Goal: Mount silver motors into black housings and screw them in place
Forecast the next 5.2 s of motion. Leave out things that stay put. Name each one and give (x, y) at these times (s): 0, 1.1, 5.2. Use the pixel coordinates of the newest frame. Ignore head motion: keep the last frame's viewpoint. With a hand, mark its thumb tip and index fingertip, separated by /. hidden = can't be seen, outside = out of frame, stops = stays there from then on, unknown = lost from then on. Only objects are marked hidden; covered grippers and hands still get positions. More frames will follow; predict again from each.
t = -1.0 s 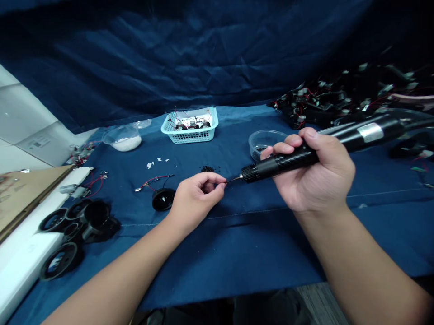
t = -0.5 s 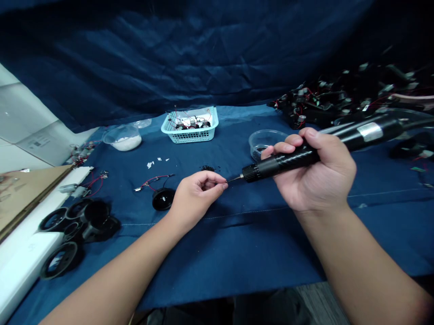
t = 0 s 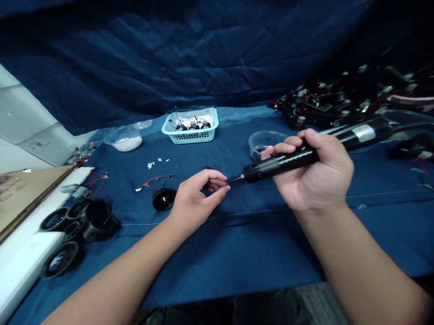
black electric screwdriver: (315, 152) (312, 152) (331, 144)
black housing with motor: (163, 199) (163, 199) (210, 219)
left hand: (228, 188)/(227, 181) (226, 186)/(226, 182) (223, 245)/(222, 197)
right hand: (306, 129)/(311, 140) (304, 131)/(310, 142) (349, 115)/(334, 123)

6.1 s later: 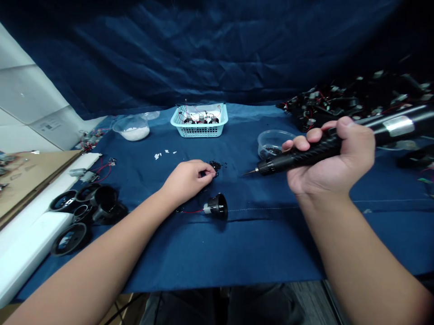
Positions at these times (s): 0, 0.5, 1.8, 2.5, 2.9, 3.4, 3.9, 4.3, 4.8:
black electric screwdriver: (342, 144) (328, 149) stops
left hand: (214, 175)/(215, 177) (235, 179)/(236, 177) (237, 183)/(238, 179) (237, 181)/(237, 177) (237, 182)/(237, 178) (236, 182)/(234, 181) (238, 184)/(233, 181) (236, 180)/(228, 179) (236, 182)/(228, 181)
right hand: (348, 118)/(331, 132) (358, 115)/(338, 130) (355, 115)/(336, 132) (358, 115)/(335, 132) (356, 115)/(336, 132) stops

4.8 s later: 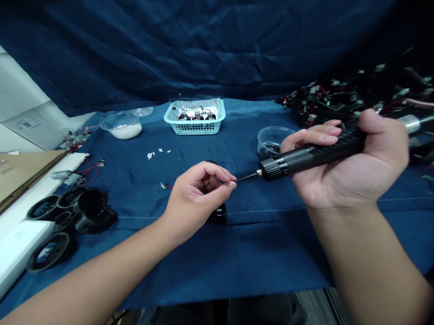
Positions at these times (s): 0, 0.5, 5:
black electric screwdriver: (339, 146) (340, 145) (296, 179)
left hand: (237, 184)/(227, 184) (237, 185)/(229, 183) (234, 236)/(223, 207)
right hand: (374, 110)/(350, 128) (376, 107)/(351, 131) (295, 145)/(300, 151)

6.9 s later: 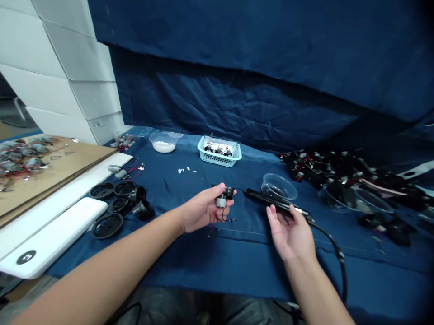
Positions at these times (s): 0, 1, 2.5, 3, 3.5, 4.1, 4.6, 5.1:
black electric screwdriver: (279, 204) hidden (277, 214) stops
silver motor with red and black wires: (121, 174) (121, 174) (121, 174) (121, 174) (121, 174) (125, 172) (128, 170) (184, 159)
left hand: (227, 184)/(237, 195) (221, 182)/(239, 200) (222, 203)/(220, 207) (226, 208)/(218, 215) (220, 217)/(214, 218) (127, 178)/(119, 175) (136, 175)/(129, 173) (194, 163)/(182, 156)
right hand: (288, 206)/(290, 207) (234, 205)/(223, 199) unknown

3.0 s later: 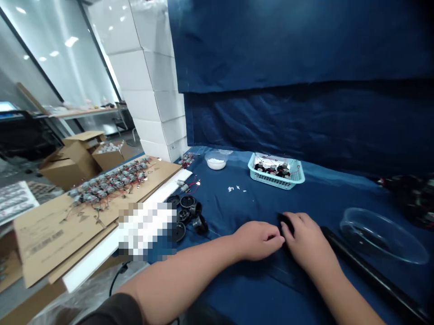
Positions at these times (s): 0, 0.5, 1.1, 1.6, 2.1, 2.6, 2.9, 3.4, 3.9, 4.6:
silver motor with red and black wires: (184, 188) (184, 188) (187, 185) (190, 182) (238, 181) (269, 220) (268, 215) (267, 213) (271, 216) (259, 197)
left hand: (283, 240)/(273, 246) (277, 254)/(269, 251) (188, 189)/(183, 186) (195, 187)/(190, 184) (248, 188)/(236, 177) (282, 231)/(269, 218) (276, 219)/(270, 216) (276, 215)/(264, 211) (276, 217)/(264, 214) (266, 203)/(262, 196)
right hand: (281, 223)/(277, 216) (280, 225)/(277, 218) (283, 223)/(274, 219) (283, 222)/(276, 221) (290, 218)/(282, 214) (283, 217)/(277, 219) (295, 213)/(284, 216) (289, 215)/(281, 216) (290, 216)/(280, 217) (287, 218)/(284, 222)

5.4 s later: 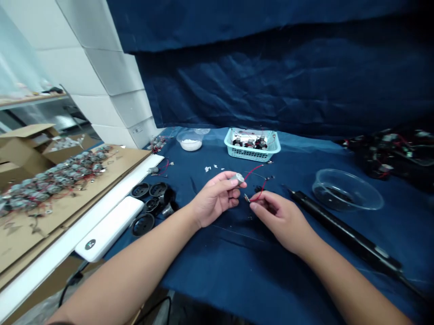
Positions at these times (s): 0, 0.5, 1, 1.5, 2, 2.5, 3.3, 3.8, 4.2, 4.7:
silver motor with red and black wires: (239, 179) (242, 185) (246, 190) (245, 192) (245, 196) (242, 188) (232, 196) (236, 196) stops
left hand: (238, 182)/(236, 179) (246, 190)/(245, 182) (250, 194)/(241, 187) (251, 193)/(242, 190) (242, 195)/(244, 190) (245, 195)/(247, 187) (232, 201)/(234, 197) (235, 201)/(235, 194) (235, 200)/(235, 194) (233, 198)/(235, 192)
right hand: (248, 204)/(248, 205) (244, 208)/(246, 203) (248, 199)/(252, 202) (247, 200)/(251, 201) (250, 196)/(252, 197) (255, 191)/(253, 196) (263, 188)/(259, 188) (220, 170)/(223, 168) (217, 172)/(220, 169) (232, 179)/(234, 179)

